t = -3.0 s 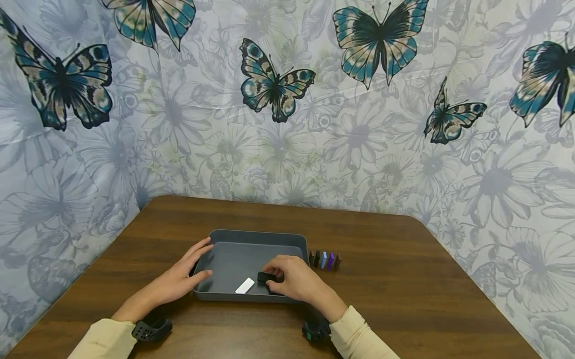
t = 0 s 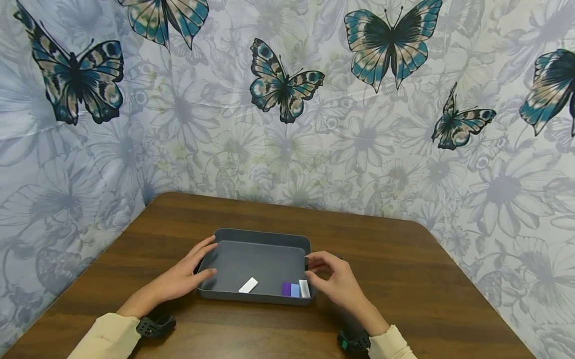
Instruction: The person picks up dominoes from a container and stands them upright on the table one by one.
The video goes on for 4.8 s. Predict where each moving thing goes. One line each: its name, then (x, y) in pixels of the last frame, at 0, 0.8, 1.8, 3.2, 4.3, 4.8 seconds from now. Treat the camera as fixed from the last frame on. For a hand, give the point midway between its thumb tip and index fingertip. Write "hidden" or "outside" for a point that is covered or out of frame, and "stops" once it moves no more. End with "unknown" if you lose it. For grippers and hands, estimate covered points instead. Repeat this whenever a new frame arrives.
black domino: (307, 264) (318, 268) (317, 274) (318, 273) stops
right hand: (305, 270) (318, 272) (316, 278) (316, 275) (318, 272) (318, 266)

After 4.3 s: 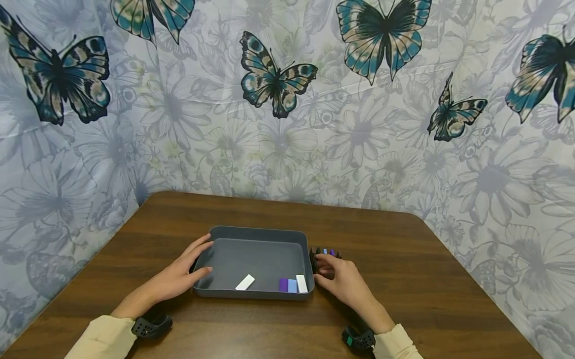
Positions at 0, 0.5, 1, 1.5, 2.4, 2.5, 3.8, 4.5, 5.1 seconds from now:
right hand: (314, 269) (315, 263) (307, 266) (293, 274) (283, 280) stops

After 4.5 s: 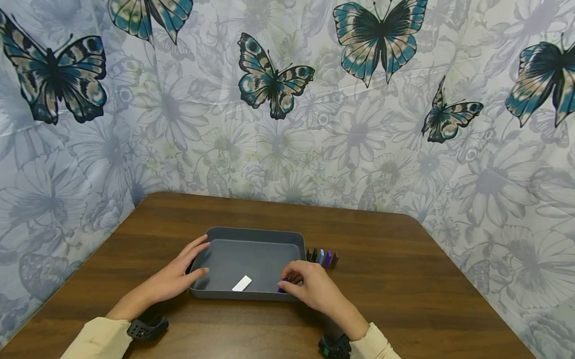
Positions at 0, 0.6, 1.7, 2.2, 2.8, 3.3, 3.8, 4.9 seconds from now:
purple domino: (283, 283) (285, 281) (294, 275) (304, 267) (317, 261) (321, 262) (319, 267) (318, 268)
right hand: (278, 287) (281, 283) (292, 274) (303, 267) (318, 259) (321, 262) (319, 268) (317, 270)

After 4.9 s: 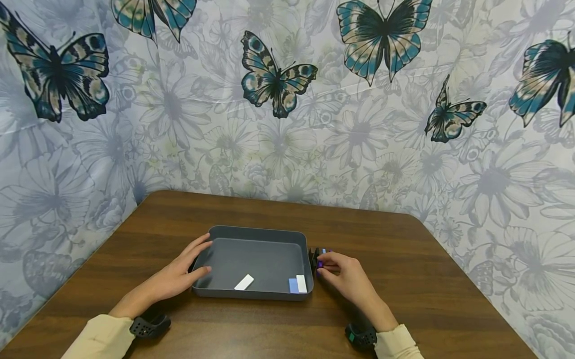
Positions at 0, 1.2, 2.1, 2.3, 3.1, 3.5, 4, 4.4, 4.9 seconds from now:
right hand: (319, 269) (319, 269) (319, 265) (316, 265) (294, 269) (276, 272) (255, 277) (248, 278) (242, 285)

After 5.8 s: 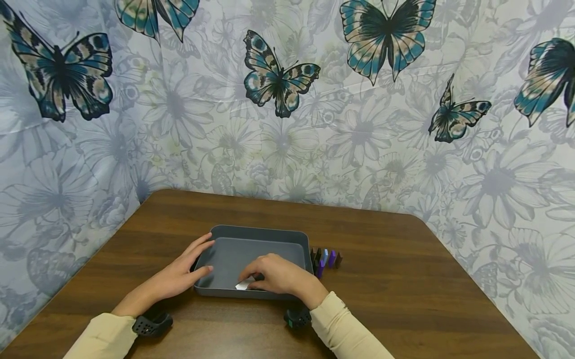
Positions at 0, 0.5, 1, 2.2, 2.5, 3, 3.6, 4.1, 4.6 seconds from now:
white domino: (244, 284) (244, 281) (252, 274) (269, 271) (271, 272) (277, 274) (282, 272) (295, 264) (307, 259)
right hand: (241, 288) (242, 284) (248, 278) (267, 277) (269, 279) (274, 281) (281, 278) (293, 269) (306, 262)

